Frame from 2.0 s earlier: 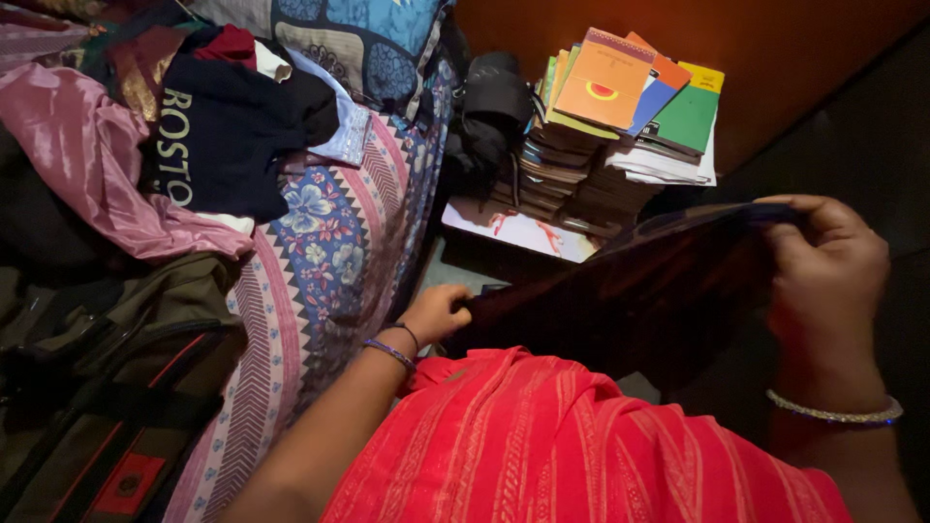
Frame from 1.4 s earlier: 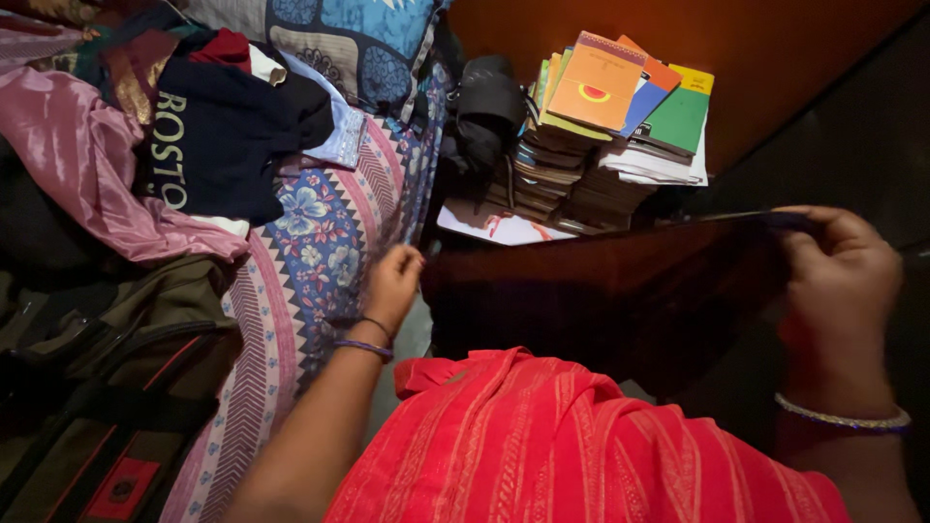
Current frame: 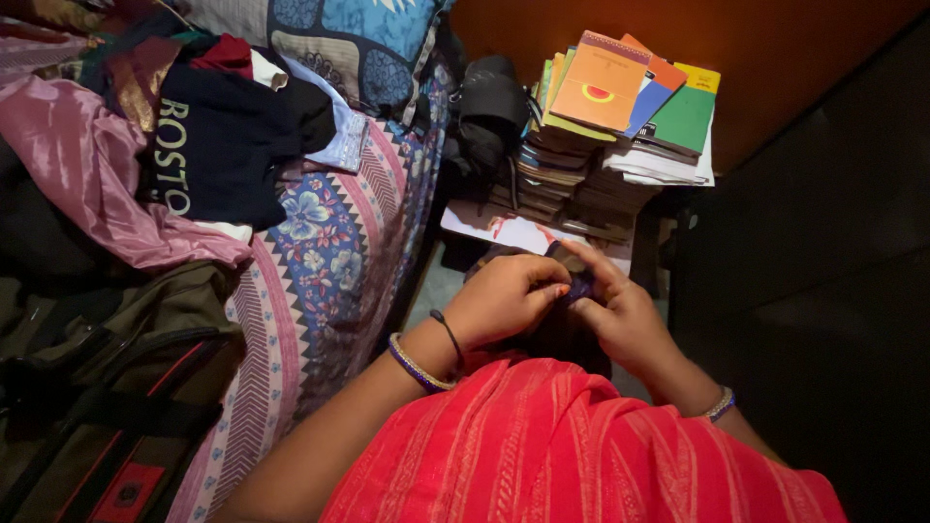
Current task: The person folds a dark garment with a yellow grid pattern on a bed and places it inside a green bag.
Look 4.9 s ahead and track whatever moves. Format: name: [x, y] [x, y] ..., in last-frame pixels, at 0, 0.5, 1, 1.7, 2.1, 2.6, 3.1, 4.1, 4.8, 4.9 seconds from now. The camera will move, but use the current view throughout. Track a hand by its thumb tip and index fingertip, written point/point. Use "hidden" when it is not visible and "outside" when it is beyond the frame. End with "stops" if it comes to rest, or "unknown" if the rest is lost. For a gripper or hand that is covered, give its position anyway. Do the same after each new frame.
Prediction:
dark garment with yellow grid pattern: [559, 317] [560, 306] [581, 289] [611, 285] [596, 291] [596, 293] [598, 299] [564, 312] [577, 300] [579, 299]
left hand: [563, 292]/[567, 284] [544, 307]/[534, 290] [508, 313]/[505, 302] [470, 333]/[469, 325] [433, 247]/[431, 241] [438, 250]/[438, 252] [429, 264]/[427, 256] [565, 280]/[572, 273] [543, 301]/[543, 272] [543, 308]/[543, 278]
right hand: [578, 308]/[567, 257] [598, 288]/[589, 276] [664, 264]/[651, 250] [741, 237]/[732, 221] [746, 238]/[742, 224] [759, 240]/[758, 226] [764, 244]/[763, 231] [584, 292]/[583, 270] [624, 278]/[611, 263] [624, 274]/[612, 257]

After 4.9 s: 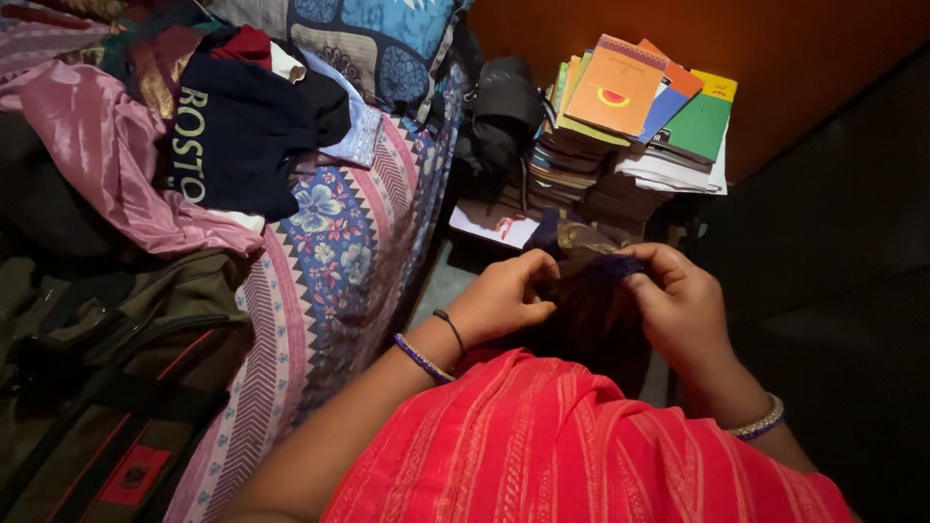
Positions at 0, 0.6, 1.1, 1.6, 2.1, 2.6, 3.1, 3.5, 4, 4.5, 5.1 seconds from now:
dark garment with yellow grid pattern: [586, 301] [583, 292] [583, 294] [584, 298] [582, 300] [580, 297] [581, 298] [581, 295] [575, 291] [578, 296] [616, 300]
left hand: [550, 309]/[551, 280] [534, 286]/[538, 266] [533, 292]/[541, 283] [525, 311]/[523, 285] [511, 328]/[513, 308] [497, 310]/[502, 297] [493, 278]/[487, 268] [482, 276]/[486, 271] [468, 261]/[466, 250] [445, 276]/[449, 266] [397, 271]/[397, 260]
right hand: [631, 277]/[619, 260] [639, 268]/[630, 252] [639, 271]/[627, 256] [643, 273]/[632, 254] [652, 270]/[643, 252] [666, 262]/[657, 245] [683, 258]/[676, 244] [681, 254]/[677, 237] [684, 249]/[681, 232] [697, 246]/[691, 229] [778, 229]/[777, 213]

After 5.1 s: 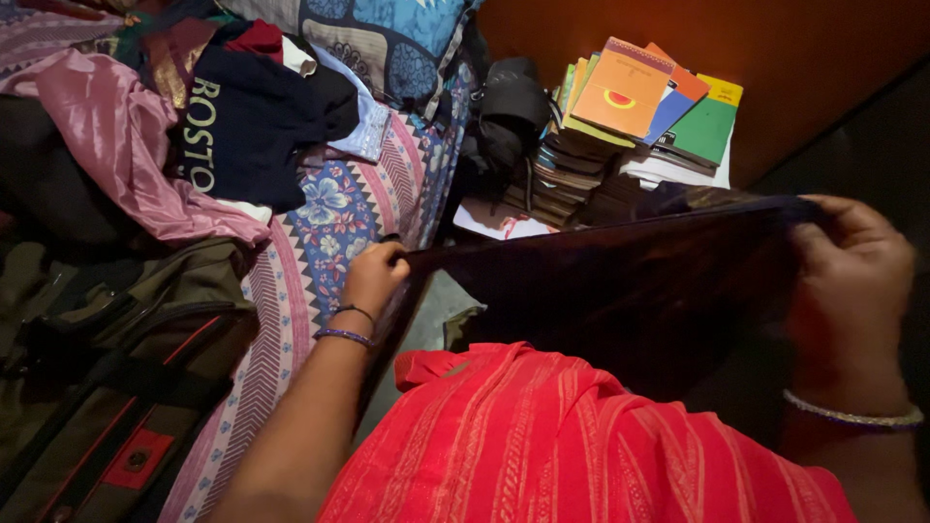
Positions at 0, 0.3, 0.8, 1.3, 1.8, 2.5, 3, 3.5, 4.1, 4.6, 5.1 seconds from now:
dark garment with yellow grid pattern: [625, 291] [647, 287] [652, 280] [484, 284] [503, 287] [519, 298] [529, 302] [534, 312] [537, 312] [560, 301] [562, 301]
left hand: [402, 259]/[401, 248] [384, 257]/[383, 242] [365, 291]/[368, 282] [416, 339]/[407, 337] [431, 314]/[435, 320] [461, 282]/[462, 289] [508, 273]/[512, 275] [518, 278]/[546, 273] [557, 299]/[571, 295] [548, 317]/[551, 305] [542, 316]/[559, 296]
right hand: [796, 220]/[796, 204] [849, 205]/[855, 193] [843, 192]/[839, 183] [513, 209]/[518, 187] [567, 216]/[570, 198] [564, 244]/[551, 238] [548, 255]/[541, 243] [548, 295]/[552, 265] [569, 294]/[571, 284] [596, 295]/[601, 279] [605, 311]/[599, 290]

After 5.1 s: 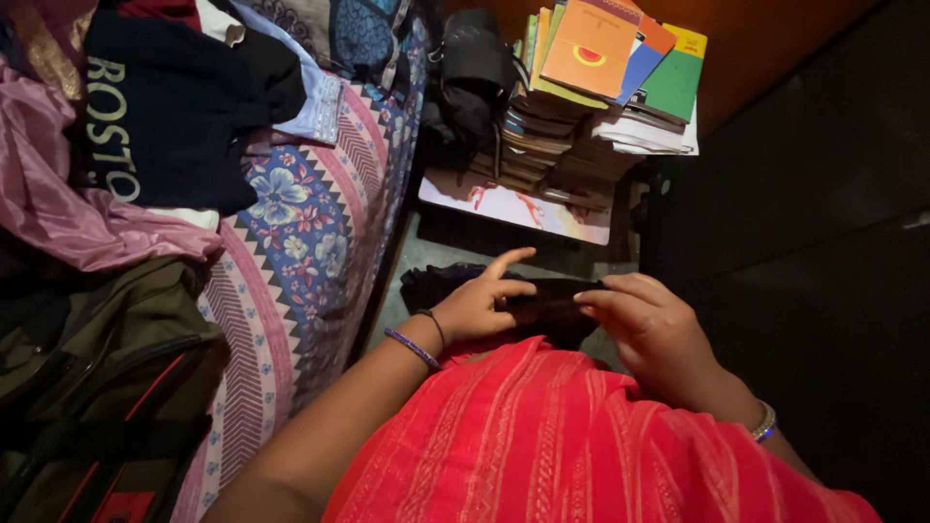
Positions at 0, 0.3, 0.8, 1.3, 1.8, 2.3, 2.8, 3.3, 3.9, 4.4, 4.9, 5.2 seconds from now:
dark garment with yellow grid pattern: [541, 305] [547, 304] [543, 294] [540, 293] [552, 298] [553, 301] [550, 298] [604, 301] [597, 268] [603, 273] [584, 243] [568, 208]
left hand: [517, 319]/[532, 297] [536, 311]/[549, 292] [520, 297]/[536, 279] [483, 279]/[494, 257] [482, 316]/[486, 302] [480, 311]/[499, 308] [456, 293]/[470, 284] [448, 301]/[449, 295] [379, 185]/[380, 182] [372, 191]/[374, 198] [343, 142]/[344, 131] [261, 49]/[264, 39]
right hand: [590, 316]/[585, 296] [591, 321]/[585, 301] [609, 312]/[592, 292] [621, 311]/[608, 292] [639, 292]/[635, 273] [646, 296]/[638, 279] [675, 292]/[672, 274] [819, 276]/[809, 264] [889, 238]/[885, 233] [914, 240]/[929, 221] [863, 218]/[868, 214] [908, 171]/[906, 161]

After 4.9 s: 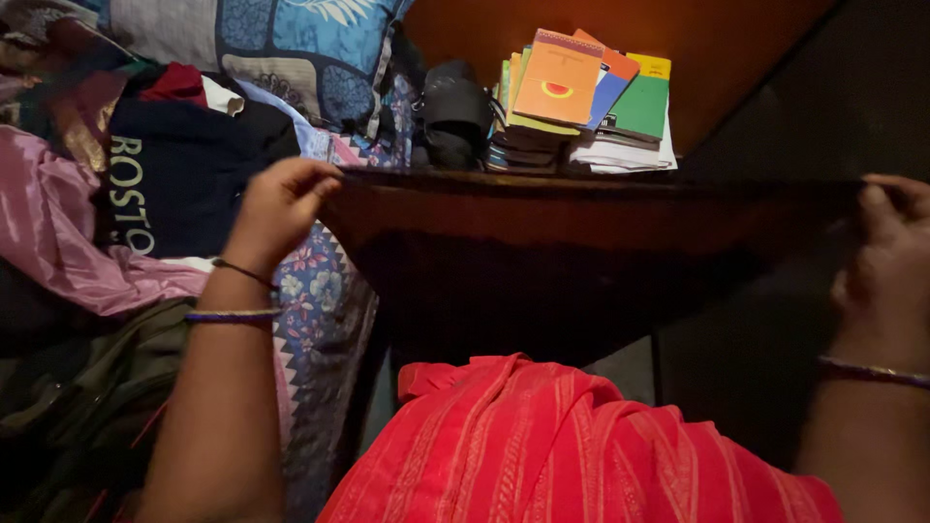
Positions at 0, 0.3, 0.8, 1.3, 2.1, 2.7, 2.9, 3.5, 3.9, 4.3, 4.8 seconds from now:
dark garment with yellow grid pattern: [567, 254] [536, 221] [526, 253] [490, 303] [506, 322] [490, 293] [486, 289] [500, 285] [540, 290] [543, 294] [516, 287]
left hand: [333, 186]/[334, 177] [248, 118]/[250, 110] [303, 208]/[302, 204] [468, 230]/[465, 236] [505, 302]/[499, 296] [449, 276]/[456, 253] [434, 268]/[439, 245] [413, 270]/[408, 254] [452, 330]/[443, 317] [437, 328]/[437, 321] [417, 270]/[418, 252]
right hand: [858, 200]/[863, 195] [884, 147]/[881, 137] [823, 140]/[821, 126] [543, 244]/[534, 199] [522, 286]/[512, 271] [543, 277]/[529, 247] [563, 274]/[540, 245] [611, 252]/[593, 230] [655, 217]/[639, 201] [657, 217]/[639, 204] [625, 244]/[609, 226]

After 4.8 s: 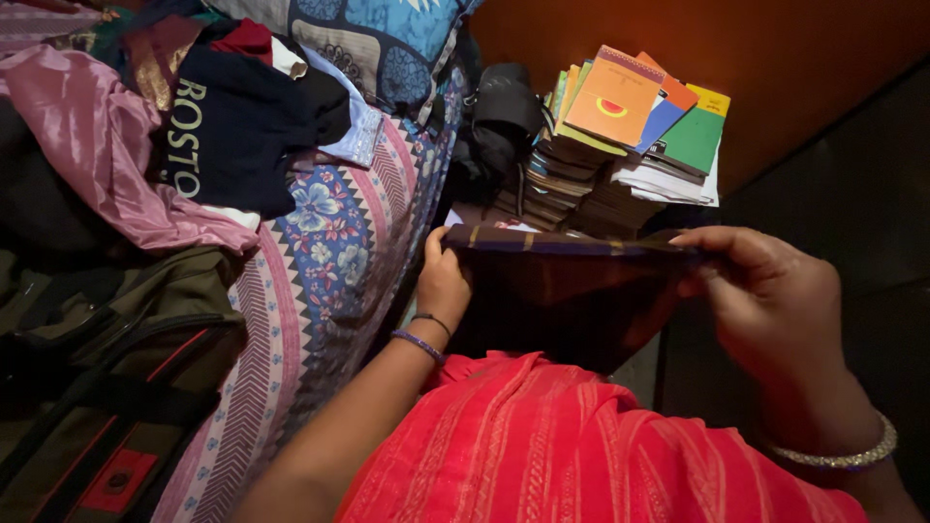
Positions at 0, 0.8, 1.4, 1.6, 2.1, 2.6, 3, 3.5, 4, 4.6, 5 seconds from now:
dark garment with yellow grid pattern: [564, 291] [590, 299] [588, 304] [585, 298] [594, 297] [587, 301] [580, 301] [581, 327] [588, 323] [596, 309] [589, 310]
left hand: [459, 259]/[463, 242] [444, 285]/[443, 277] [430, 272]/[426, 264] [412, 248]/[410, 239] [396, 238]/[402, 234] [416, 236]/[423, 228] [456, 236]/[453, 241] [591, 273]/[588, 268] [588, 298]/[579, 270] [565, 320]/[575, 297] [553, 321]/[563, 299]
right hand: [696, 264]/[682, 244] [772, 248]/[760, 227] [777, 257]/[766, 239] [791, 259]/[779, 242] [837, 269]/[829, 251] [820, 281]/[813, 260] [771, 278]/[765, 268] [602, 302]/[599, 284] [611, 301]/[599, 286] [636, 288]/[624, 274] [635, 291]/[624, 276]

